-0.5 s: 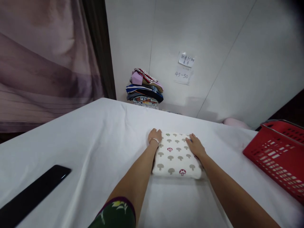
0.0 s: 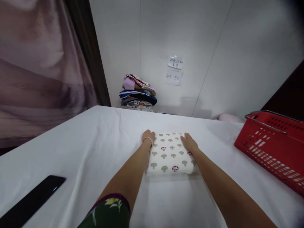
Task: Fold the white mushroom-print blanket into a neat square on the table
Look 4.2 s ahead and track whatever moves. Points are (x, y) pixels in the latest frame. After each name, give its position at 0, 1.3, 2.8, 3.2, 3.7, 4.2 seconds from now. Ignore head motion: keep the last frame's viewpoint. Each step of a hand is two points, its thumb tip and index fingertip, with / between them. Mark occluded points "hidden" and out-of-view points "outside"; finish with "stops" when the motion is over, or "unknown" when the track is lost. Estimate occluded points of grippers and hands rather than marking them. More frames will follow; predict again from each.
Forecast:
white mushroom-print blanket: (171, 152) (170, 152) (174, 151) (173, 151) (172, 155) (207, 146)
left hand: (152, 132)/(151, 132) (164, 137)/(159, 131) (172, 155)/(166, 144) (183, 171)/(190, 157) (186, 162)/(190, 150) (187, 120)/(185, 116)
right hand: (182, 136)/(184, 134) (182, 136)/(183, 136) (191, 152)/(192, 145) (199, 160)/(202, 153) (211, 162)/(207, 154) (221, 167)/(201, 154)

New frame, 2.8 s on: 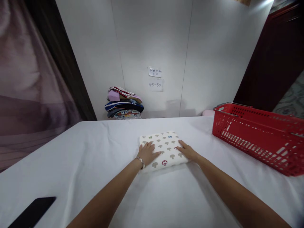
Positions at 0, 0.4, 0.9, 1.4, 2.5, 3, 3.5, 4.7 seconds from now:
white mushroom-print blanket: (162, 149) (161, 150) (159, 152) (183, 136) (169, 160) (170, 155) (170, 153) (169, 151)
left hand: (161, 152)/(156, 145) (171, 164)/(176, 151) (172, 154)/(174, 144) (161, 118)/(162, 116) (146, 155)/(144, 154) (144, 152)/(141, 157) (147, 149)/(143, 158) (155, 154)/(153, 147)
right hand: (177, 147)/(178, 141) (183, 151)/(186, 146) (189, 150)/(188, 145) (196, 151)/(183, 145) (193, 151)/(197, 147) (190, 142)/(198, 136) (186, 151)/(194, 145) (171, 173)/(170, 158)

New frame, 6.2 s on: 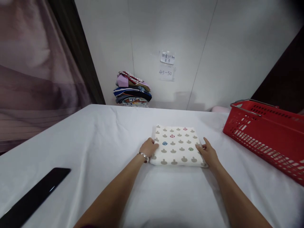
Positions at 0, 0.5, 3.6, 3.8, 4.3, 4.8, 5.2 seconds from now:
white mushroom-print blanket: (178, 145) (177, 145) (176, 145) (176, 146) (177, 146) (176, 150) (176, 152)
left hand: (157, 145)/(154, 145) (157, 141)/(154, 147) (160, 123)/(156, 127) (158, 124)/(156, 128) (159, 124)/(158, 126) (154, 132)/(152, 137) (155, 134)/(154, 138)
right hand: (198, 144)/(204, 137) (196, 145)/(199, 139) (190, 128)/(191, 133) (189, 127)/(191, 132) (189, 129)/(191, 131) (180, 124)/(181, 125) (184, 131)/(186, 128)

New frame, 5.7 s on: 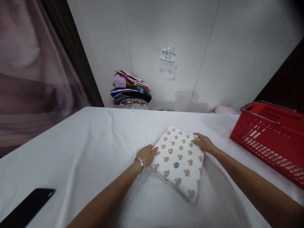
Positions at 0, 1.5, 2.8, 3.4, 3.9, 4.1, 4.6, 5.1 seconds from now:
white mushroom-print blanket: (178, 158) (180, 151) (188, 151) stops
left hand: (157, 148)/(154, 152) (161, 152)/(159, 157) (171, 155)/(172, 159) stops
right hand: (193, 140)/(193, 133) (183, 166)/(180, 157) (174, 159)/(175, 156) (178, 157)/(176, 158) (178, 158)/(175, 155) (174, 162)/(174, 160) (178, 158)/(176, 161) (176, 159)/(175, 160)

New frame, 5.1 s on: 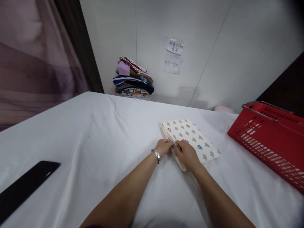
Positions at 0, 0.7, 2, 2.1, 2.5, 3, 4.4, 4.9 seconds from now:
left hand: (174, 143)/(172, 146) (171, 143)/(169, 146) (170, 142)/(169, 146) (169, 142)/(167, 145) (172, 144)/(170, 148) (172, 145)/(172, 148) (167, 128)/(163, 130) unknown
right hand: (177, 146)/(175, 147) (179, 146)/(176, 147) (179, 147)/(176, 144) (179, 146)/(176, 143) (179, 147)/(176, 145) (177, 149)/(174, 146) (183, 174)/(174, 163) (180, 171)/(173, 163)

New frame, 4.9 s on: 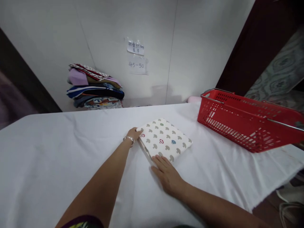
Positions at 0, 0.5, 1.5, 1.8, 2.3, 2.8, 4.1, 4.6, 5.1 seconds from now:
white mushroom-print blanket: (164, 138) (148, 137) (149, 138) (148, 138) (149, 140) (158, 140) (166, 138) (152, 141) (151, 142)
right hand: (159, 174)/(151, 169) (145, 178)/(137, 175) (175, 140)/(170, 131) (174, 139)/(170, 131) (175, 139)/(171, 131) (177, 125)/(172, 123) (162, 172)/(156, 158) (162, 173)/(154, 162) (173, 162)/(170, 159)

